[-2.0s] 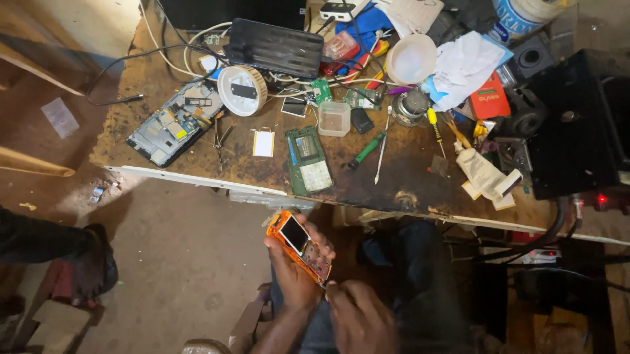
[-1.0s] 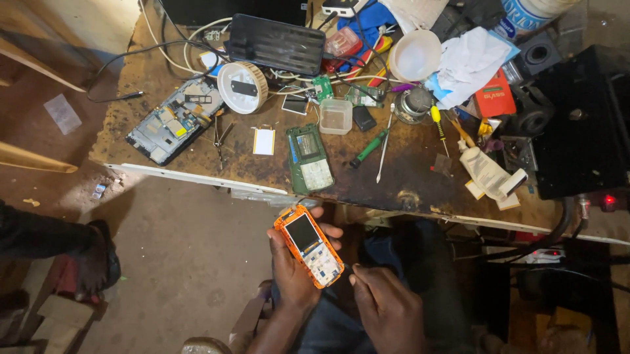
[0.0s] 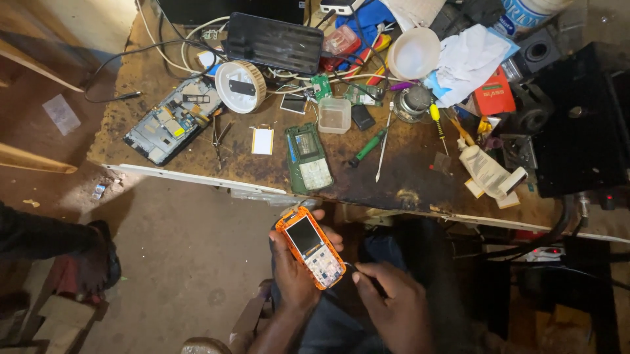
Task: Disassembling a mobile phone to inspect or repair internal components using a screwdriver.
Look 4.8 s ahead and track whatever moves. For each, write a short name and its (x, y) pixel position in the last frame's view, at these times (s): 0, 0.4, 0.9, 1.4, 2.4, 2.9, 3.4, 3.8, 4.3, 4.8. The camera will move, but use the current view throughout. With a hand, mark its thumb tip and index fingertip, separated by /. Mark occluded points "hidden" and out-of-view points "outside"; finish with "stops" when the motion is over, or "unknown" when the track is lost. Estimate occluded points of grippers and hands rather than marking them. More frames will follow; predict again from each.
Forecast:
orange phone housing: (310, 247) (311, 249) (312, 248) (317, 247) (321, 243) (323, 245) (322, 245) (321, 244) (320, 246) (313, 242)
black curved tweezers: (364, 276) (363, 276) (358, 275) (371, 271) (381, 119) stops
silver metal pry tool: (384, 144) (384, 144) (384, 144) (384, 144) (384, 144) (390, 136) (392, 140) (398, 153) stops
left hand: (270, 234)/(323, 214) (274, 243)/(321, 218) (272, 232)/(325, 215) (281, 226)/(324, 210) (286, 223)/(329, 211) (287, 223)/(329, 211) (285, 223)/(328, 211) (285, 222)/(326, 210) (284, 224)/(325, 211) (274, 224)/(317, 207)
right hand: (359, 278)/(356, 270) (357, 276)/(351, 272) (354, 276)/(351, 287) (370, 273)/(360, 273) (392, 133)/(388, 130) (388, 150)/(385, 139) (388, 171)/(387, 152) (382, 204)/(386, 171) (389, 200)/(375, 191) (332, 180)/(316, 169)

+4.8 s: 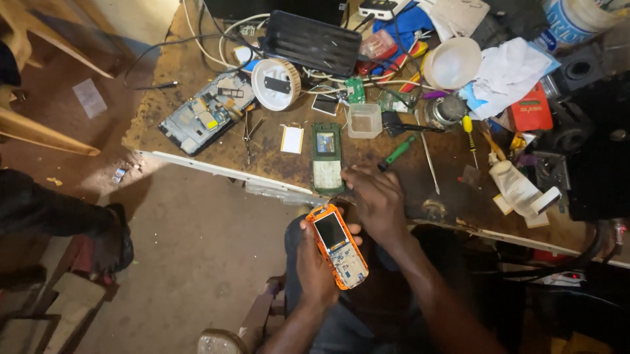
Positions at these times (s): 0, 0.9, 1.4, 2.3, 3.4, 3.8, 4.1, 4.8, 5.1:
orange phone housing: (338, 246) (348, 247) (358, 248) (367, 248) (373, 256) (371, 256) (374, 257) (373, 257) (378, 268)
phone circuit board with screen: (340, 250) (351, 251) (367, 242) (376, 250) (382, 257) (379, 261) (383, 258) (380, 265) (387, 282)
left hand: (300, 224)/(342, 211) (313, 225)/(350, 215) (350, 244)/(360, 214) (375, 262)/(374, 219) (379, 266)/(381, 224) (376, 267)/(383, 227) (381, 265)/(384, 227) (382, 263)/(387, 230) (388, 276)/(397, 246)
right hand: (359, 185)/(344, 173) (362, 293)/(373, 256) (384, 275)/(390, 258) (376, 287)/(387, 270) (391, 286)/(401, 276) (382, 295)/(390, 280) (406, 288)/(399, 272) (377, 309)/(386, 284) (391, 279)/(394, 241)

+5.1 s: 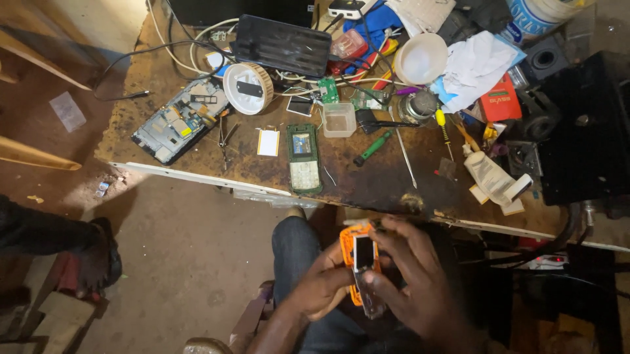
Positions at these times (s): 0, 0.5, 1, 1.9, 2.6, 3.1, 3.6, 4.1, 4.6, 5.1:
orange phone housing: (359, 263) (363, 263) (357, 257) (351, 245) (353, 247) (359, 250) (360, 252) (357, 250) (358, 248) (382, 196)
phone circuit board with screen: (367, 275) (371, 289) (365, 285) (363, 275) (363, 273) (375, 284) (377, 285) (375, 283) (384, 284) (394, 236)
left hand: (368, 270)/(377, 240) (367, 274)/(379, 240) (361, 265)/(369, 227) (361, 262)/(363, 227) (362, 258)/(367, 229) (365, 265)/(373, 227) (367, 266)/(377, 235) (363, 266)/(374, 232) (357, 266)/(370, 226) (371, 221)/(375, 176)
right hand: (371, 272)/(371, 235) (388, 272)/(384, 264) (365, 316)/(370, 286) (370, 289)/(370, 273) (374, 289)/(367, 261) (367, 255)/(364, 257) (371, 252)/(367, 258) (377, 252)/(370, 256) (383, 276)/(373, 257) (409, 231)/(380, 220)

